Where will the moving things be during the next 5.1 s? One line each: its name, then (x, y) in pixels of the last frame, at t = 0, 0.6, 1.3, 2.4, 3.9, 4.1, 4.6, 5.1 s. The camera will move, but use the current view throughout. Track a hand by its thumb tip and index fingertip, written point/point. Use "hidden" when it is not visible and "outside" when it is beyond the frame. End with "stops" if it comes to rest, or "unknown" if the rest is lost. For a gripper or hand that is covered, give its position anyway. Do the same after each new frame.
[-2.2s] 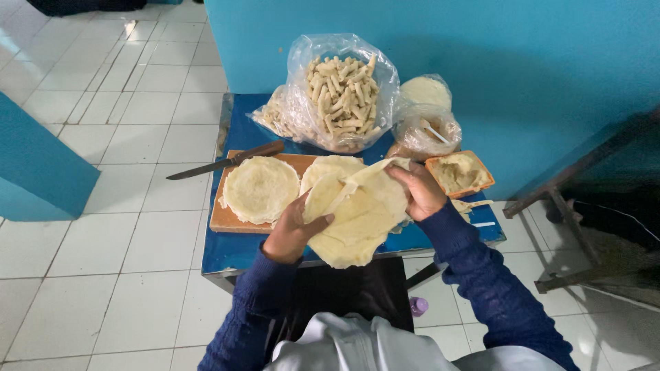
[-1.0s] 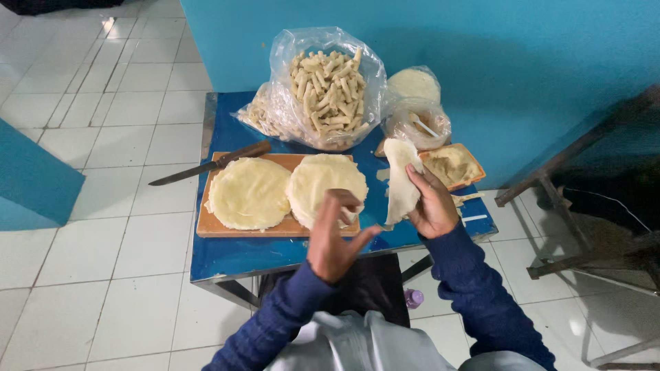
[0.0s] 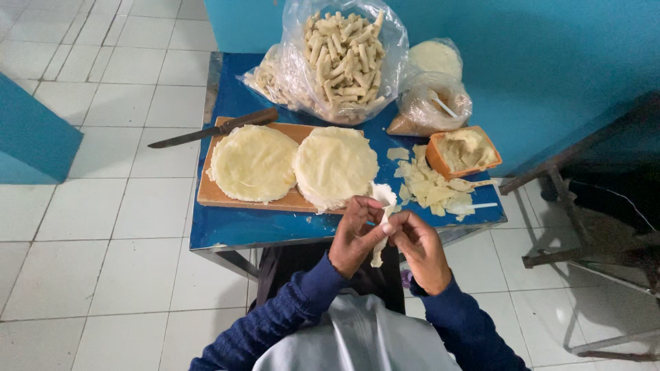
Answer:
thin round pastry wrapper: (383, 218) (376, 236) (375, 241) (368, 240) (381, 227) (386, 221) (371, 232) (404, 216)
left hand: (392, 228)/(381, 207) (369, 227)/(366, 224) (357, 228)/(359, 220) (361, 222)/(363, 221) (369, 216)/(357, 219) (348, 208)/(343, 213) (335, 205)/(327, 200) (267, 205)/(258, 197)
right hand: (391, 229)/(389, 230) (403, 227)/(392, 225) (391, 228)/(385, 227) (394, 220)/(393, 221) (389, 213)/(399, 213) (403, 206)/(404, 196) (401, 227)/(384, 218) (433, 209)/(419, 200)

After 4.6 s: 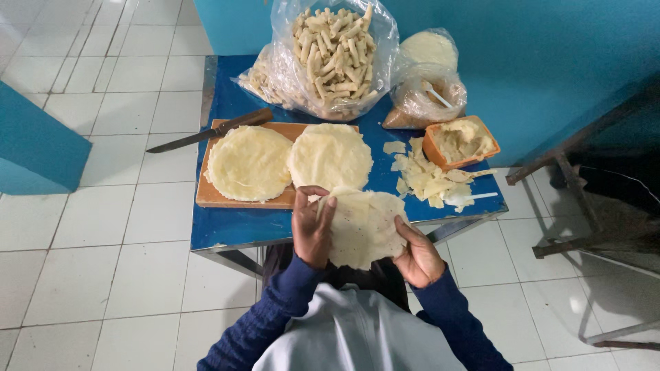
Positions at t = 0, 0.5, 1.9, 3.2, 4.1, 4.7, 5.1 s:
thin round pastry wrapper: (371, 227) (404, 210) (356, 106) hidden hidden hidden hidden
thin round pastry wrapper: hidden (278, 226) (240, 225) (334, 156) (322, 163) (332, 163) (332, 163)
thin round pastry wrapper: hidden hidden hidden hidden hidden (235, 150) (299, 116)
left hand: (332, 201)/(325, 197) (266, 204)/(257, 197) (236, 214)/(222, 204) (323, 146)/(310, 111) (247, 167)/(223, 150) (251, 153)/(196, 118) (246, 148)/(231, 129)
right hand: (402, 220)/(384, 213) (434, 202)/(419, 193) (359, 68)/(349, 80) (362, 142)/(359, 135) (318, 165)/(309, 144) (248, 145)/(254, 141) (335, 77)/(330, 76)

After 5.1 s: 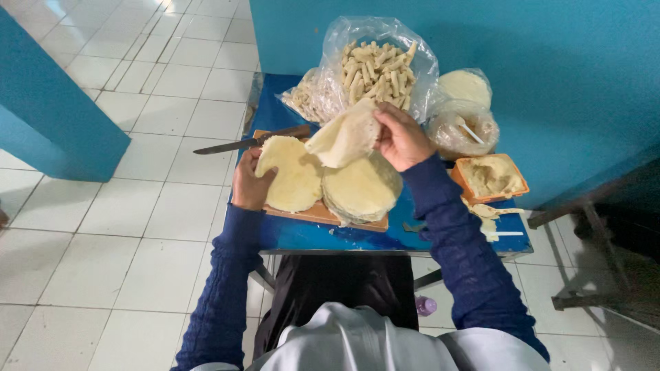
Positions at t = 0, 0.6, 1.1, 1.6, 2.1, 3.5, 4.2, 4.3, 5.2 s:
thin bunch of round pastry wrappers: (289, 175) (258, 176) (279, 167) (363, 172) (363, 176) (345, 206) (268, 205) (265, 203) (306, 177)
thin round pastry wrapper: (345, 135) (361, 177) (354, 179) (354, 179) (354, 179) (354, 179) (354, 179) (354, 179) hidden
thin round pastry wrapper: hidden hidden hidden hidden hidden (391, 217) (444, 151) (427, 132) (362, 176)
left hand: (282, 160)/(270, 141) (232, 181)/(227, 158) (248, 182)/(264, 159) (326, 178)/(357, 162) (345, 194)/(369, 178) (301, 194)/(327, 180) (228, 221)/(251, 195) (228, 220)/(248, 195) (277, 186)/(290, 163)
right hand: (375, 104)/(370, 102) (373, 210)/(363, 190) (382, 211)/(366, 195) (363, 208)/(364, 198) (367, 200)/(373, 197) (421, 208)/(405, 196) (473, 144)/(462, 132) (438, 139)/(431, 128) (368, 197)/(362, 168)

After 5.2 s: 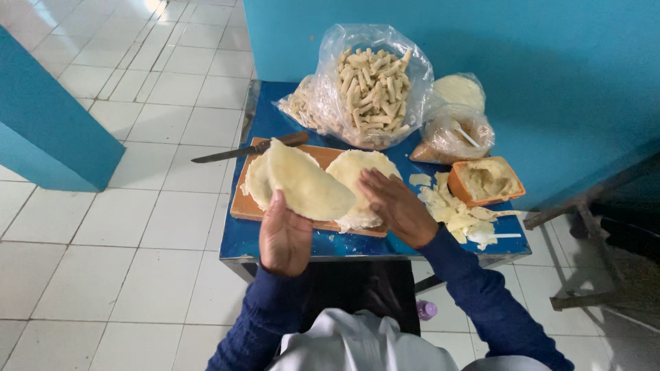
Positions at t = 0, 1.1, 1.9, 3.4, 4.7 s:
thin bunch of round pastry wrappers: (306, 184) (359, 204) (414, 220) (367, 243) (277, 188)
thin round pastry wrapper: hidden hidden hidden (423, 253) (420, 229)
left hand: (276, 194)/(288, 170) (354, 207)/(356, 205) (424, 236)/(420, 237) (337, 227)/(347, 205) (407, 241)/(402, 238)
right hand: (367, 202)/(360, 173) (370, 204)/(374, 194) (438, 237)/(441, 232) (457, 248)/(444, 238) (459, 222)/(433, 212)

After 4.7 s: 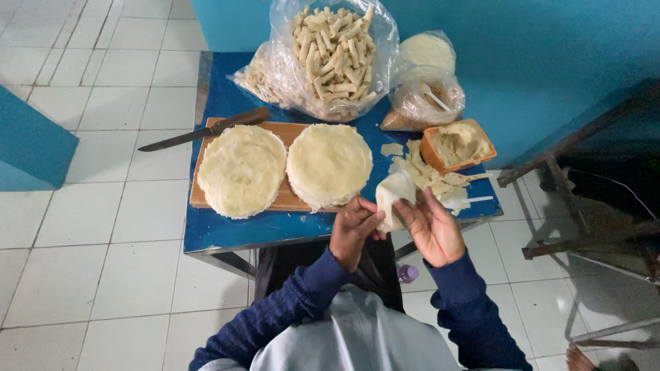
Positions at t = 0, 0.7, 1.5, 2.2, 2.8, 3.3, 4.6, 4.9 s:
thin round pastry wrapper: (395, 200) (378, 214) (381, 233) (370, 256) (372, 244) (384, 221) (391, 210) (384, 212)
left hand: (383, 213)/(378, 211) (377, 212)/(378, 217) (368, 225)/(372, 229) (368, 230)/(372, 235) (362, 232)/(378, 229) (378, 219)/(378, 227) (371, 196)/(364, 197) (373, 197)/(362, 183)
right hand: (433, 189)/(407, 182) (393, 218)/(394, 216) (394, 239)/(400, 238) (392, 217)/(390, 211) (395, 209)/(400, 203) (393, 221)/(396, 221) (417, 202)/(416, 201) (415, 207)/(410, 200)

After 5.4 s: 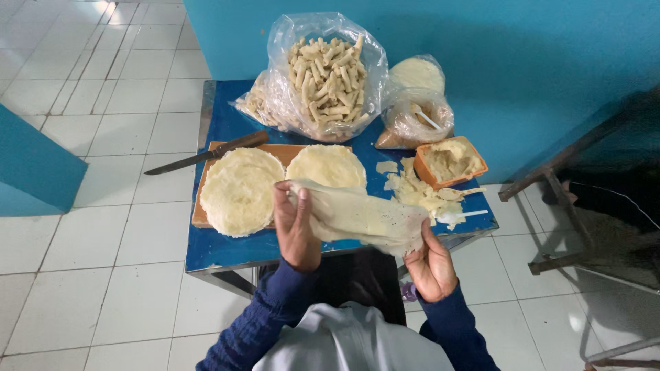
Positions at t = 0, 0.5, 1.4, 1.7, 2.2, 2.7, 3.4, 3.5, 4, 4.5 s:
thin bunch of round pastry wrappers: (241, 192) (241, 192) (241, 192) (241, 192) (241, 192) (241, 192) (244, 190) (243, 192) (361, 207) (380, 208)
thin round pastry wrapper: (387, 224) (385, 149) hidden hidden hidden hidden hidden hidden hidden hidden
thin round pastry wrapper: (322, 210) (196, 198) (293, 165) (321, 175) (313, 180) stops
left hand: (305, 193)/(300, 187) (179, 195)/(175, 184) (278, 152)/(279, 127) (314, 166)/(314, 145) (299, 180)/(292, 135) (231, 178)/(213, 160) (217, 177)/(209, 175) (224, 181)/(221, 180) (347, 235)/(339, 218) (387, 215)/(386, 209)
right hand: (430, 222)/(415, 211) (397, 154)/(387, 143) (358, 158)/(334, 148) (349, 165)/(358, 154) (343, 168)/(350, 154) (320, 194)/(317, 158) (293, 187)/(282, 173) (288, 193)/(278, 179) (400, 198)/(388, 197) (389, 230)/(388, 207)

